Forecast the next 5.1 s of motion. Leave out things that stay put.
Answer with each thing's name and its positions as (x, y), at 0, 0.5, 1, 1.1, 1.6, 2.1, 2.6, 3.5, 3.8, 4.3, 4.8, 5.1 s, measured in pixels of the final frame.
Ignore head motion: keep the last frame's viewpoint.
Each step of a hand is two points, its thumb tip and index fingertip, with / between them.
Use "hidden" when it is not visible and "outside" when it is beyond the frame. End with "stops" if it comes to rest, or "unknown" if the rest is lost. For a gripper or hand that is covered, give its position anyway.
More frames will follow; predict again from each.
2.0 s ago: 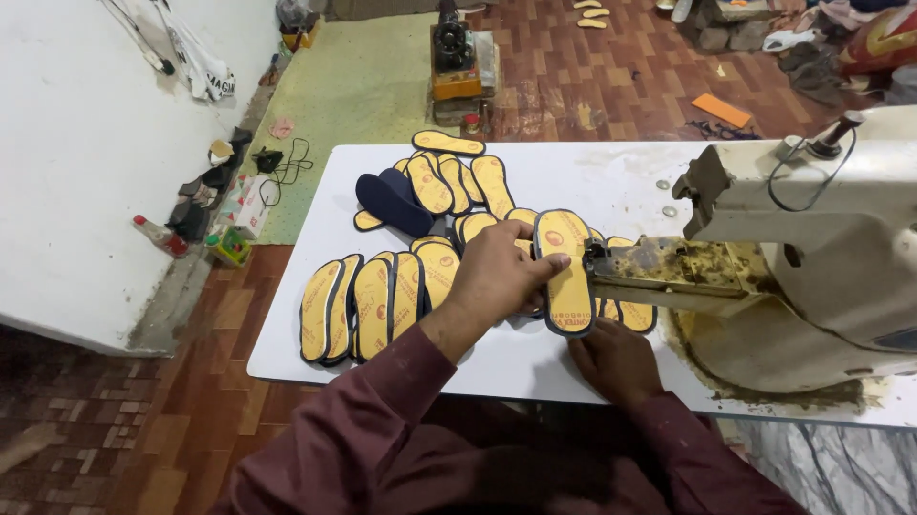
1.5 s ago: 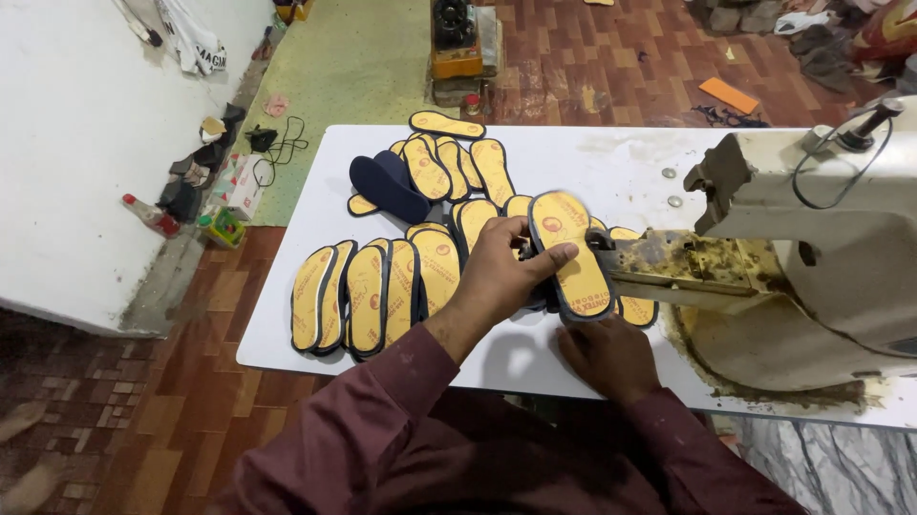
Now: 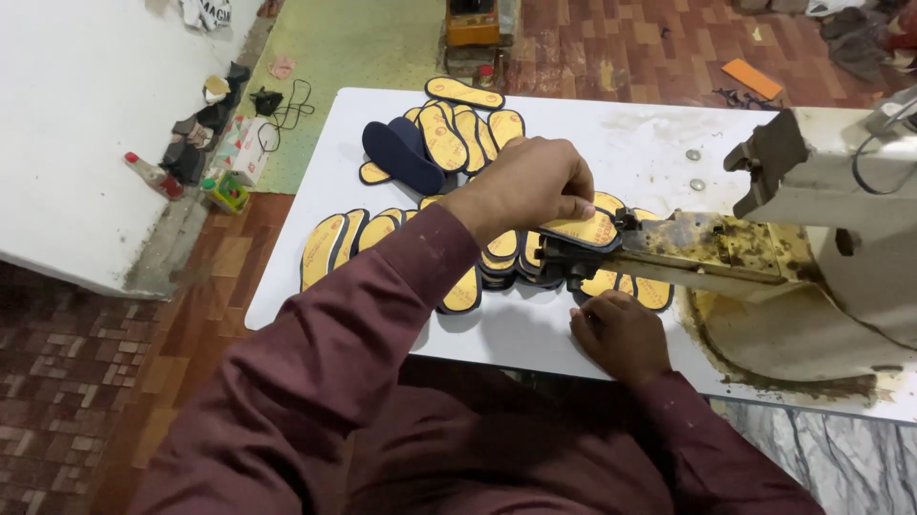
yellow and navy insole: (562, 223) (561, 238) (589, 267) (588, 261) (588, 230) (585, 210) (551, 205) (556, 223) (558, 233) (589, 255) (481, 170) (468, 213)
left hand: (589, 209)/(588, 206) (585, 216)/(570, 224) (588, 260)/(563, 254) (587, 257)/(559, 245) (582, 224)/(570, 191) (580, 201)/(566, 198) (567, 211)/(535, 221) (594, 214)/(599, 202) (582, 210)/(559, 209) (584, 230)/(556, 220) (476, 160)/(502, 138) (426, 169)/(503, 170)

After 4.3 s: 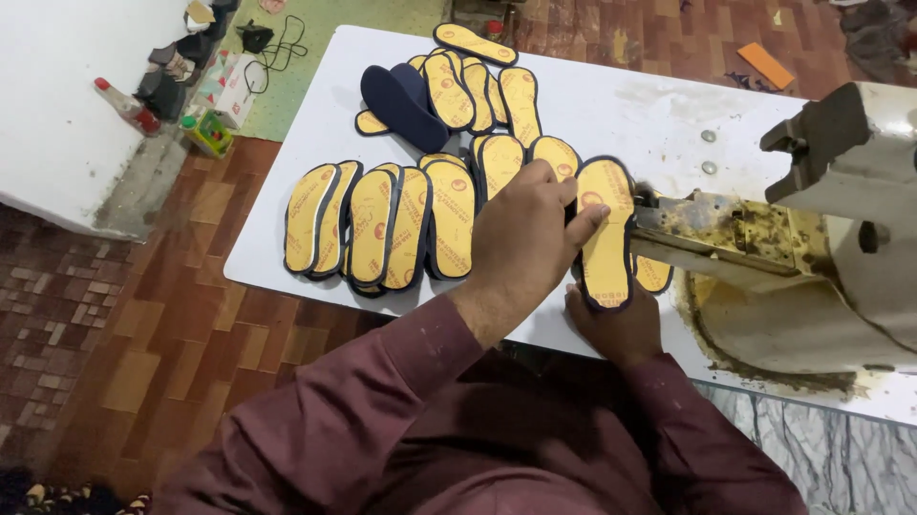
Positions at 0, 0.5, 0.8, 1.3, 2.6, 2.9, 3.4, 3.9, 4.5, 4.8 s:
yellow and navy insole: (605, 232) (496, 130) (481, 176) (420, 68) (420, 76) stops
yellow and navy insole: (308, 216) (308, 216) (308, 216) hidden (573, 257) (562, 287) (592, 308) (650, 291) (654, 291) (669, 287)
left hand: (604, 204)/(572, 192) (492, 117)/(521, 95) (438, 121)/(523, 131) (382, 26)/(379, 54) (541, 298)/(544, 232) (566, 287)/(572, 271) (600, 330)/(586, 305) (580, 339)/(583, 347) (586, 309)/(592, 327) (587, 335)/(585, 339)
right hand: (569, 293)/(594, 290) (573, 287)/(581, 288) (574, 288)/(579, 293) (577, 288)/(582, 294) (540, 311)/(531, 269) (598, 313)/(553, 308) (603, 322)/(570, 311) (666, 297)/(626, 299) (670, 298)/(634, 293) (688, 291)/(650, 282)

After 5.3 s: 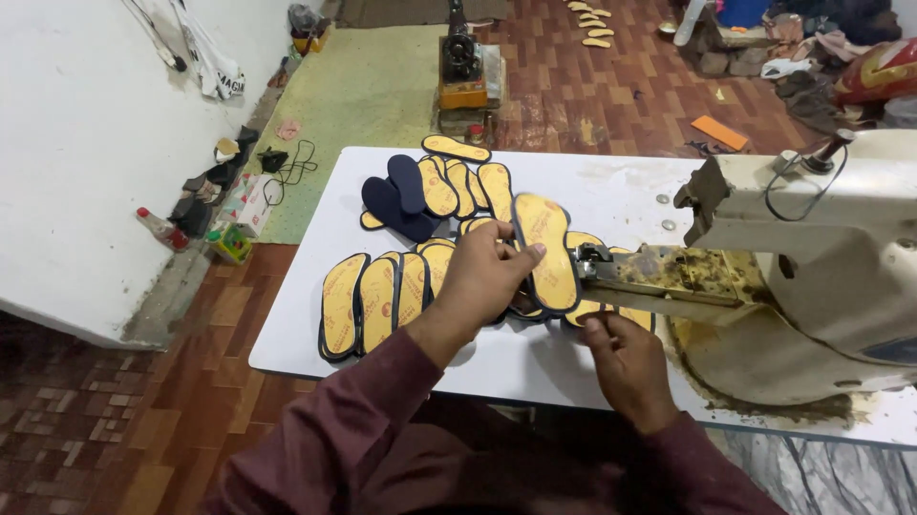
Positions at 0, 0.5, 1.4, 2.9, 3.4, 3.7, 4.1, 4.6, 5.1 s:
yellow and navy insole: (547, 253) (572, 271) (554, 225) (523, 262) (555, 308) (570, 292) (567, 253) (525, 250) (525, 258)
left hand: (540, 244)/(520, 231) (570, 266)/(545, 245) (554, 236)/(532, 246) (570, 253)/(559, 258) (568, 271)/(541, 273) (568, 291)/(543, 278) (561, 251)/(548, 244) (539, 252)/(515, 268) (555, 249)/(535, 207)
right hand: (590, 322)/(578, 330) (577, 332)/(595, 336) (573, 336)/(582, 312) (579, 335)/(584, 316) (585, 339)/(595, 332) (577, 335)/(591, 333) stops

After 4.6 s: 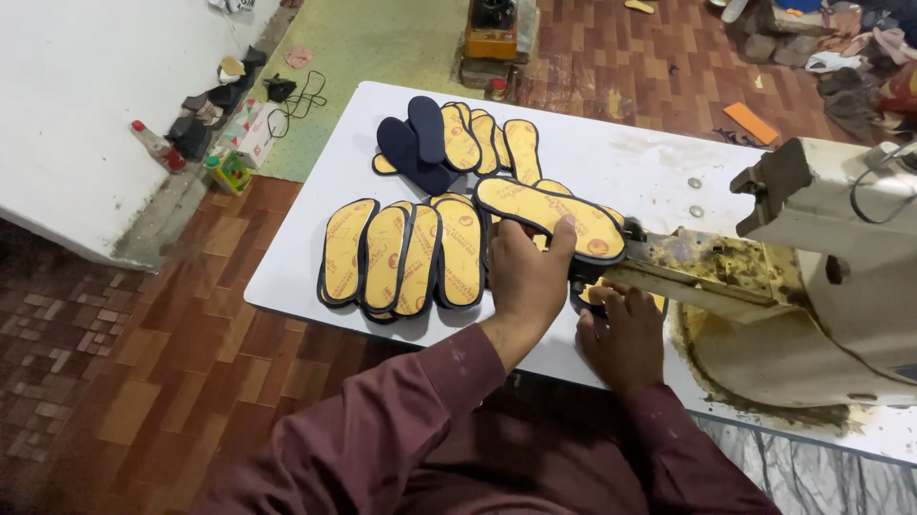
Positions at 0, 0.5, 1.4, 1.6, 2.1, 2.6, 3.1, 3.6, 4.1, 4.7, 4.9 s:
yellow and navy insole: (550, 219) (549, 228) (565, 276) (597, 271) (522, 150) (440, 129) stops
yellow and navy insole: (345, 250) (345, 250) (345, 250) (345, 250) (345, 250) (345, 250) (345, 250) (343, 252) (402, 233) (568, 349) (576, 361)
left hand: (569, 223)/(538, 236) (588, 221)/(572, 172) (595, 226)/(570, 215) (592, 236)/(562, 223) (517, 139)/(514, 150) (375, 208)/(334, 176) (449, 269)/(425, 230) (358, 251)/(314, 223) (428, 271)/(366, 204) (570, 329)/(583, 312) (577, 341)/(586, 316)
right hand: (588, 314)/(595, 292) (588, 312)/(597, 292) (588, 315)/(597, 295) (588, 318)/(608, 305) (589, 312)/(597, 294) (589, 318)/(594, 297) (588, 313)/(596, 295) (587, 314)/(595, 294) (557, 349)/(561, 326) (602, 344)/(553, 341) (597, 369)/(562, 356)

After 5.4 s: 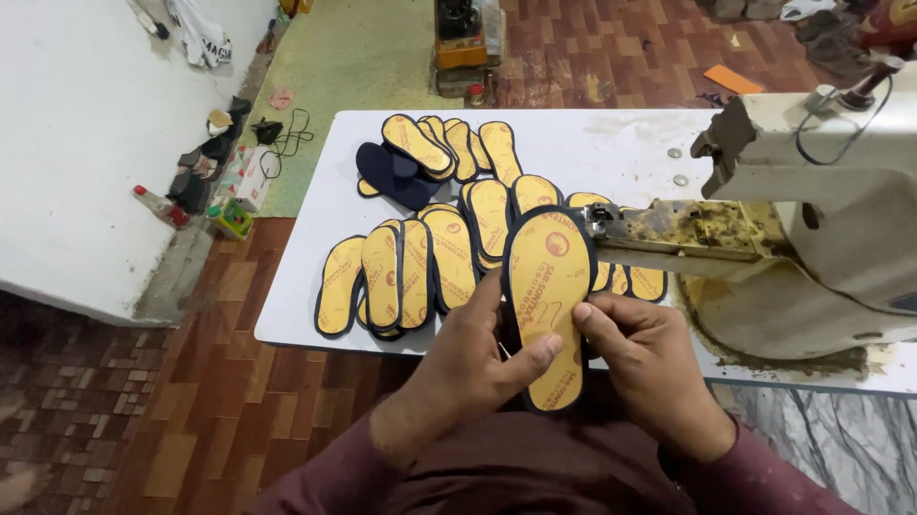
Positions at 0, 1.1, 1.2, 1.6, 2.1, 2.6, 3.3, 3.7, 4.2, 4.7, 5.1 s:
yellow and navy insole: (550, 308) (572, 225) (575, 227) (577, 214) (549, 178) (529, 180) (515, 202) (529, 211) (552, 269) (564, 230) (542, 196)
left hand: (558, 341)/(543, 280) (569, 221)/(539, 208) (566, 224)/(540, 212) (571, 215)/(532, 188) (556, 182)/(525, 200) (545, 184)/(520, 205) (543, 207)/(431, 161) (563, 208)/(570, 203) (577, 235)/(546, 236) (570, 220)/(538, 189) (553, 191)/(527, 199)
right hand: (578, 309)/(581, 342) (600, 298)/(603, 304) (599, 300)/(603, 303) (589, 299)/(599, 297) (586, 299)/(591, 295) (587, 298)/(592, 294) (588, 300)/(593, 294) (585, 298)/(592, 294) (590, 304)/(594, 298) (594, 300)/(596, 296) (586, 298)/(590, 294)

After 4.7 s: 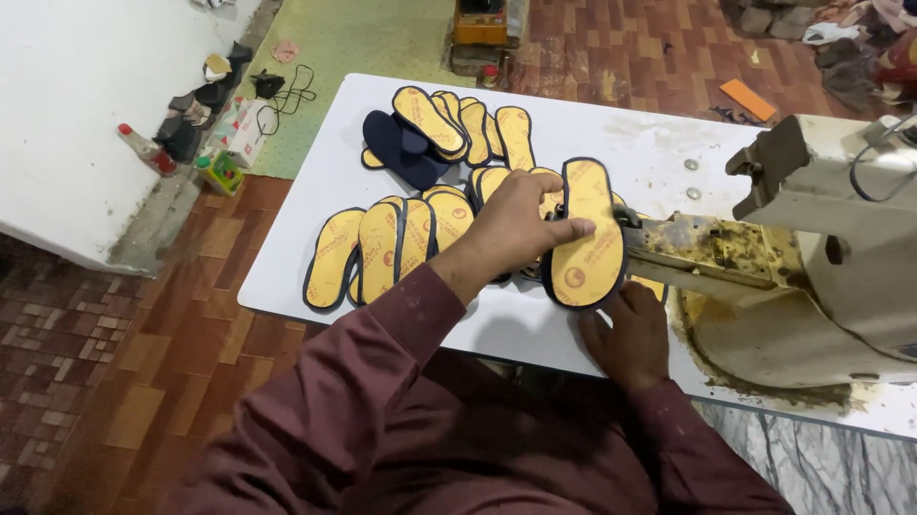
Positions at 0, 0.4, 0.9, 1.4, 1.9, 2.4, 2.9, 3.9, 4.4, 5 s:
yellow and navy insole: (586, 235) (566, 195) (531, 209) (548, 214) (546, 233) (598, 236) (590, 377) (553, 391) (540, 395) (545, 394)
left hand: (588, 224)/(556, 187) (573, 191)/(543, 195) (560, 212)/(534, 225) (582, 205)/(569, 181) (578, 208)/(566, 197) (583, 217)/(548, 192) (572, 384)/(589, 393) (579, 359)/(593, 306) (576, 364)/(582, 313) (584, 356)/(585, 315)
right hand: (594, 308)/(597, 304) (586, 304)/(591, 301) (587, 303)/(592, 300) (592, 304)/(594, 300) (590, 304)/(592, 300) (592, 307)/(593, 305) (596, 320)/(580, 320) (616, 372)/(619, 374) (597, 374)/(598, 377) (615, 361)/(603, 362)

